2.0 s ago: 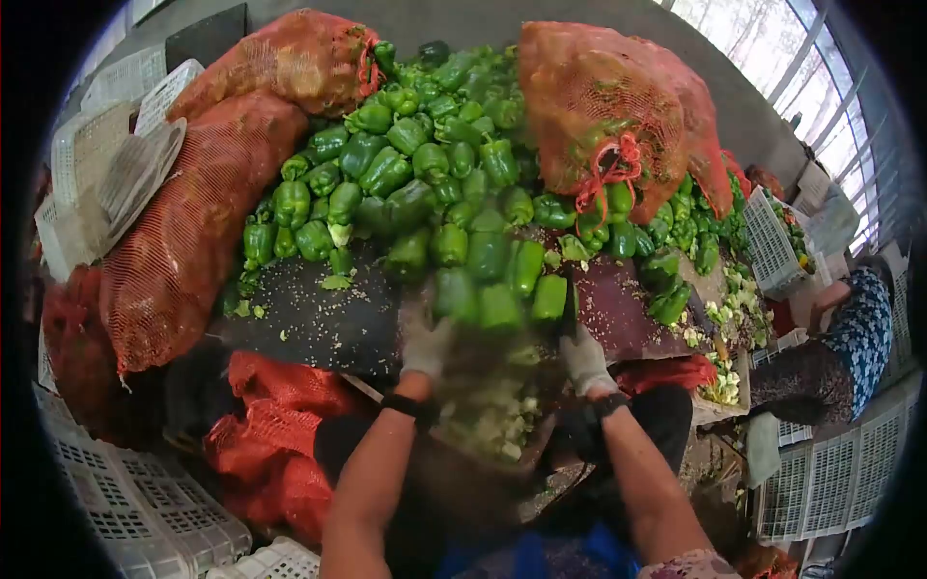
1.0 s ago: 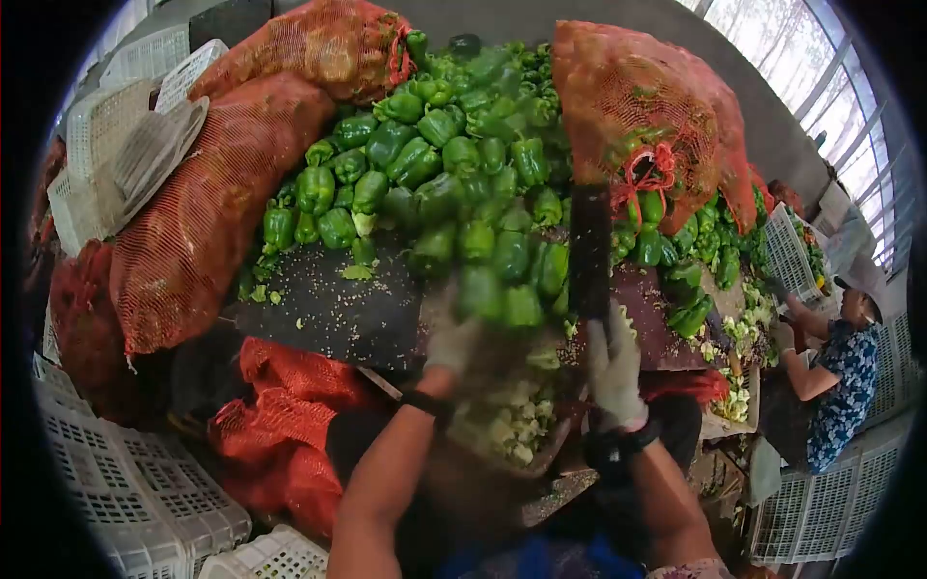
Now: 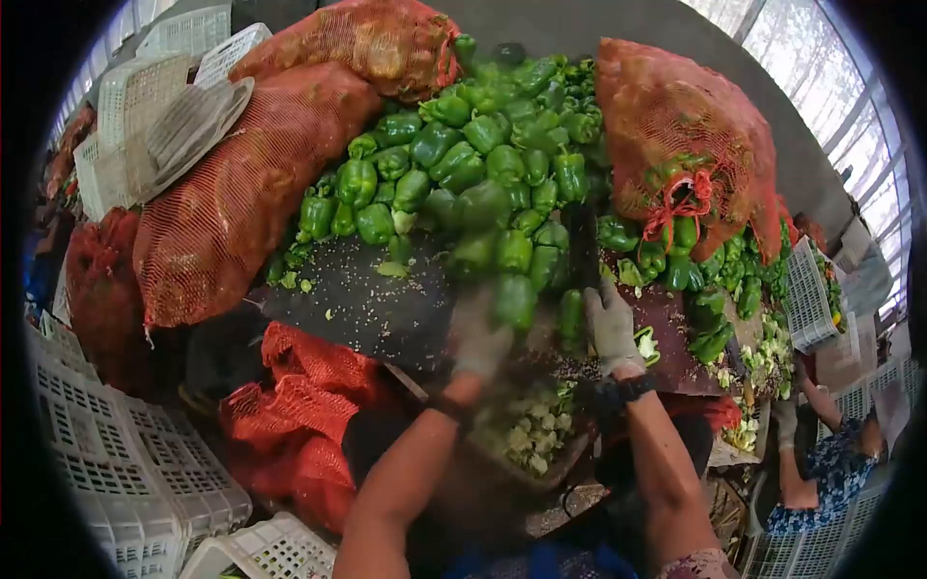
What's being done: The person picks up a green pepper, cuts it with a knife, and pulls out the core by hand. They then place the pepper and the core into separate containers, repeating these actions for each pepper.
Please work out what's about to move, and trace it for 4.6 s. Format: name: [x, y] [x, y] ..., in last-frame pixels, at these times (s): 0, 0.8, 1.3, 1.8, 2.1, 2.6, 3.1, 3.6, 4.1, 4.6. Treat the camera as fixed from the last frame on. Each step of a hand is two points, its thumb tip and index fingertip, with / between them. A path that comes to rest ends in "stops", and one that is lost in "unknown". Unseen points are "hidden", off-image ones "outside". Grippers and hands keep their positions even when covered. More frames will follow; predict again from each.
cleaver with wooden handle: [584, 258] [527, 308] [518, 256] [482, 289] [470, 264] [432, 263] [451, 246] [523, 309] [499, 301] [478, 271]
green pepper half: [571, 316] [607, 322] stops
green bell pepper: hidden hidden hidden [439, 264] [427, 268] [410, 270] [414, 267] stops
left hand: [505, 324]/[489, 288] [488, 311]/[476, 300] [466, 280]/[448, 267] [454, 295]/[434, 284] [424, 296]/[418, 288] [410, 289]/[403, 282] [421, 294]/[407, 275] [427, 298]/[403, 282] [429, 297]/[401, 279] [433, 293]/[406, 277]
right hand: [589, 290]/[592, 282] [539, 352]/[546, 327] [532, 287]/[533, 279] [498, 327]/[498, 302] [488, 302]/[490, 276] [442, 292]/[441, 291] [477, 293]/[479, 275] [539, 362]/[536, 343] [528, 349]/[523, 332] [477, 304]/[473, 301]

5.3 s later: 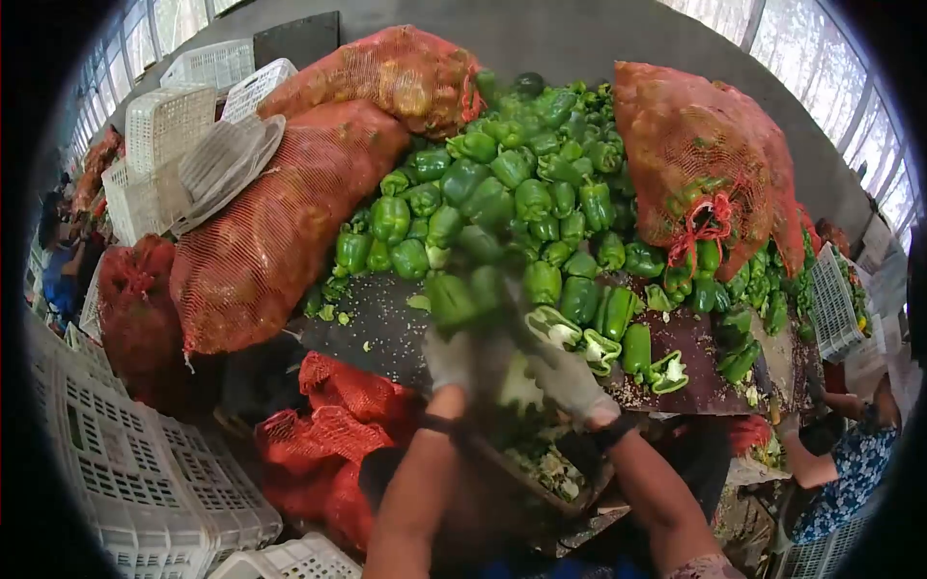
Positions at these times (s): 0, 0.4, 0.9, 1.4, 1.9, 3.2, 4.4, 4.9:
cleaver with wooden handle: [517, 316] [563, 279] [679, 317] [684, 347] [692, 360] stops
green pepper half: [519, 384] hidden hidden hidden [584, 444] [549, 476] [577, 473] [569, 483]
left hand: [462, 334]/[435, 320] [466, 331]/[433, 323] [453, 333]/[436, 317] [521, 441]/[511, 427] [572, 441]/[563, 434] [552, 471]/[534, 461] [576, 439]/[571, 413] [567, 454]/[570, 432]
right hand: [535, 360]/[533, 359] [562, 309]/[566, 309] [672, 366]/[682, 348] [674, 381]/[685, 367] [578, 458]/[580, 426] [574, 498]/[570, 480] [592, 480]/[569, 459] [585, 492]/[568, 468]

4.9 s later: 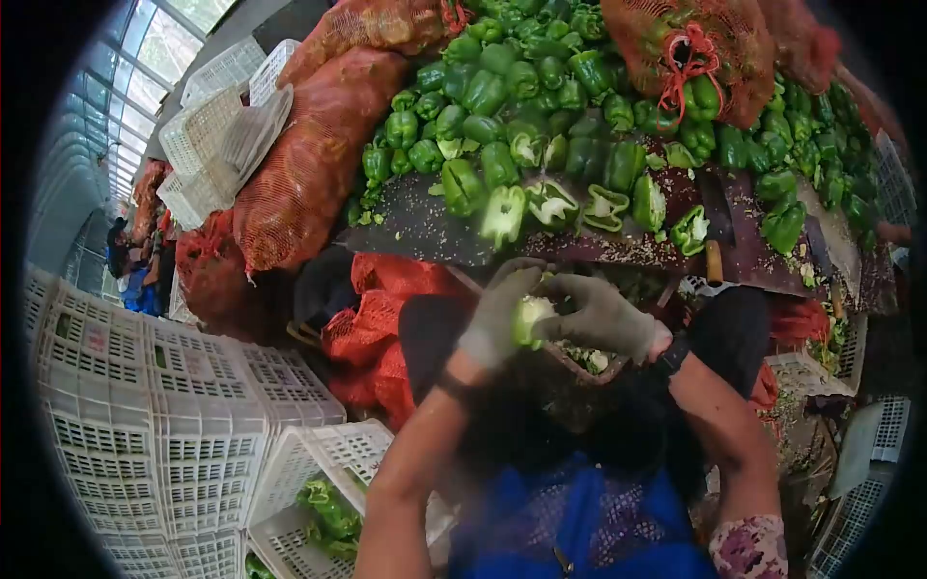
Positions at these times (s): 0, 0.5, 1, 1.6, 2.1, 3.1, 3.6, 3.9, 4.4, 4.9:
green pepper half: [532, 320] [533, 315] [528, 321] [535, 309] [510, 308] hidden hidden hidden hidden hidden
left hand: [537, 293]/[545, 273] [533, 290]/[539, 282] [510, 295]/[529, 288] [540, 290]/[545, 262] [523, 302]/[510, 274] [246, 306]/[267, 270] [316, 255]/[287, 235] [331, 253]/[300, 231] [398, 281]/[418, 262] [551, 322]/[561, 310]
right hand: [541, 327]/[534, 305] [536, 339]/[539, 306] [590, 274]/[606, 250] [540, 336]/[538, 327] [571, 286]/[568, 278] [417, 474]/[406, 401] [405, 441]/[407, 412] [399, 438]/[404, 410] [526, 342]/[527, 305] [681, 246]/[698, 215]

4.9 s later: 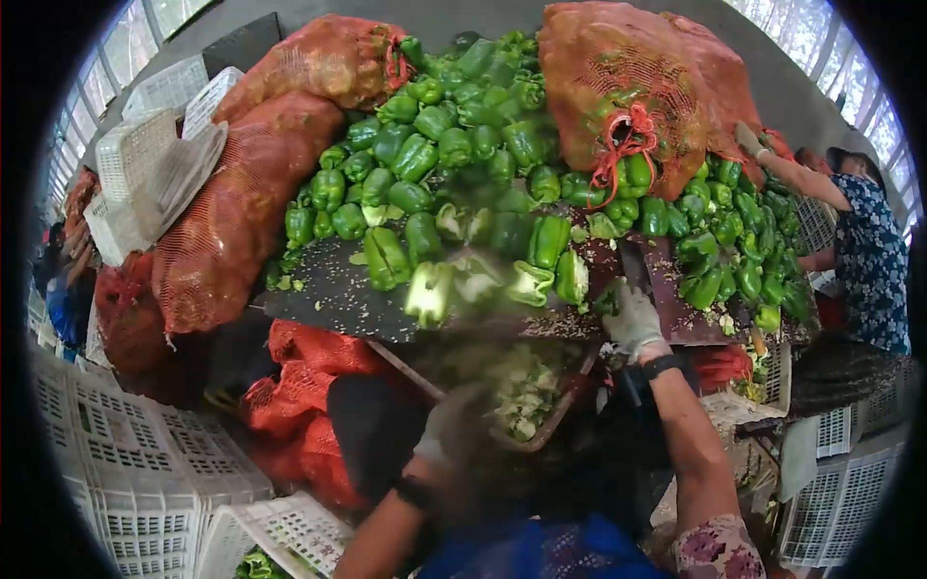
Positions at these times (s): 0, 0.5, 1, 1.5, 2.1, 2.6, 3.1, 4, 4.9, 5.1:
green pepper half: [610, 300] [586, 339] [485, 398] [469, 410] [475, 386] [511, 390] [276, 421] hidden hidden hidden
green pepper half: [572, 276] [572, 276] [572, 276] [572, 276] [572, 276] [572, 276] [569, 274] [465, 396] [471, 439] [477, 441]
left hand: [484, 401]/[492, 389] [542, 373]/[530, 339] [474, 370]/[502, 357] [445, 381]/[467, 372] [472, 387]/[494, 376] [494, 376]/[492, 370] [278, 418]/[240, 396] [466, 429]/[476, 399] [473, 419]/[493, 400] [490, 433]/[505, 416]
right hand: [605, 317]/[621, 286] [584, 317]/[585, 315] [509, 430]/[496, 392] [498, 386]/[503, 360] [470, 411]/[476, 401] [520, 385]/[512, 385] [560, 296]/[582, 272] [515, 444]/[496, 418] [483, 458]/[472, 424] [484, 452]/[478, 422]

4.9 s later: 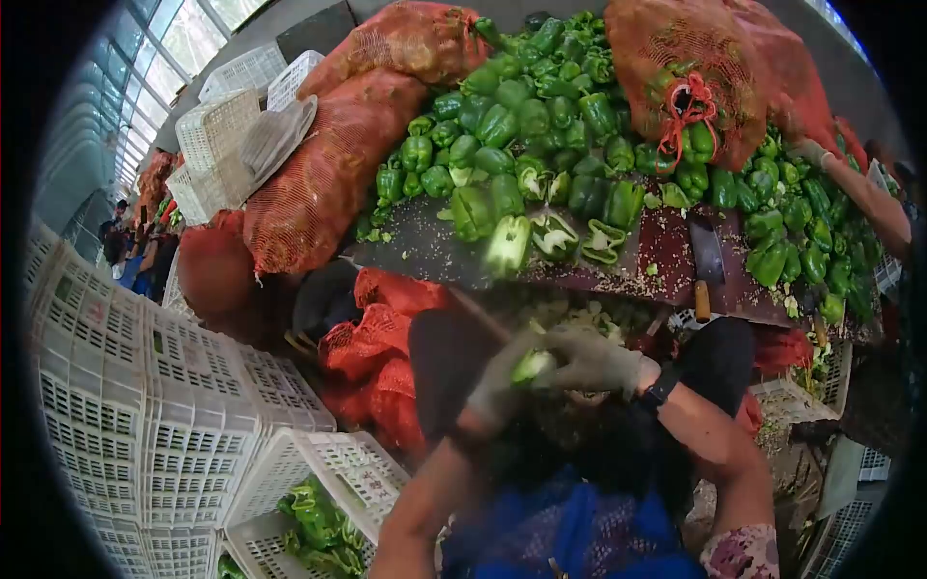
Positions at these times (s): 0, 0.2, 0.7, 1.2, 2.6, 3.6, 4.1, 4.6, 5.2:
green pepper half: [532, 366] [537, 369] [525, 337] [520, 335] hidden hidden hidden hidden hidden
green pepper half: [603, 242] [603, 242] [603, 242] [603, 242] [507, 339] [525, 345] [532, 328] [526, 315] [514, 317]
left hand: [535, 346]/[556, 333] [550, 360]/[565, 347] [502, 317]/[527, 304] [504, 320]/[516, 301] [511, 324]/[533, 317] [521, 324]/[521, 307] [503, 299]/[516, 292] [500, 297]/[514, 280] [480, 297]/[504, 282]
right hand: [540, 384]/[534, 354] [542, 385]/[541, 357] [596, 310]/[606, 291] [567, 328]/[568, 327] [541, 366]/[526, 320] [520, 358]/[510, 332] [543, 331]/[544, 311] [523, 332]/[528, 322] [574, 307]/[578, 293]

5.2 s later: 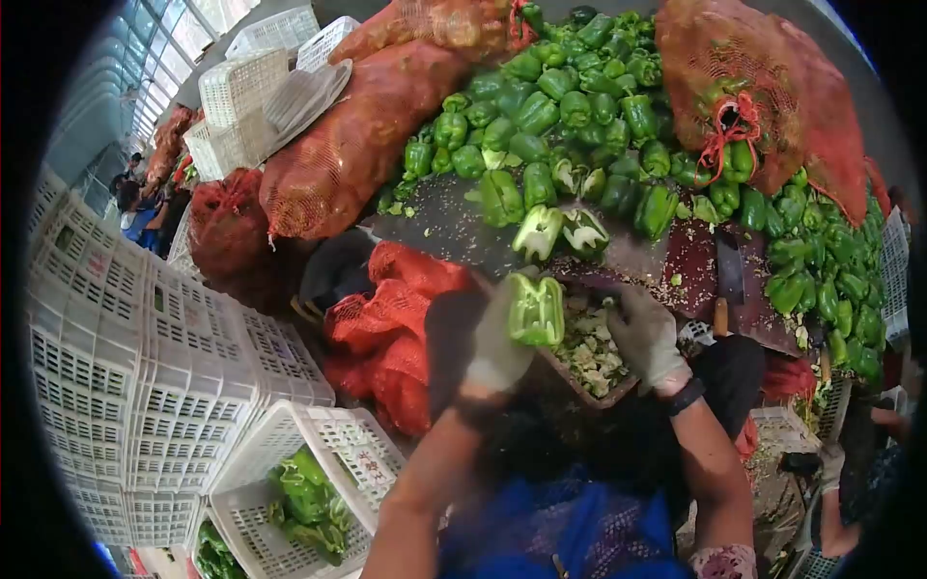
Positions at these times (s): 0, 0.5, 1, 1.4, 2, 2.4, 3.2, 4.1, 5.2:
green pepper half: [536, 310] [547, 305] [302, 364] hidden hidden hidden hidden hidden hidden
green pepper half: [585, 232] [585, 232] [580, 227] [587, 261] [550, 335] [536, 327] [547, 345] hidden hidden
left hand: [513, 287]/[538, 275] [547, 307]/[546, 288] [284, 362]/[272, 349] [380, 352]/[353, 326] [539, 310]/[557, 297] [509, 301]/[540, 286] [535, 318]/[553, 293] [259, 397]/[221, 387] [513, 301]/[515, 290]
right hand: [605, 309]/[610, 295] [554, 330]/[562, 319] [585, 249]/[585, 222] [582, 289]/[592, 261] [557, 364]/[565, 333] [581, 335]/[585, 314] [621, 320]/[625, 300] [531, 257]/[546, 229] [548, 268]/[540, 245]

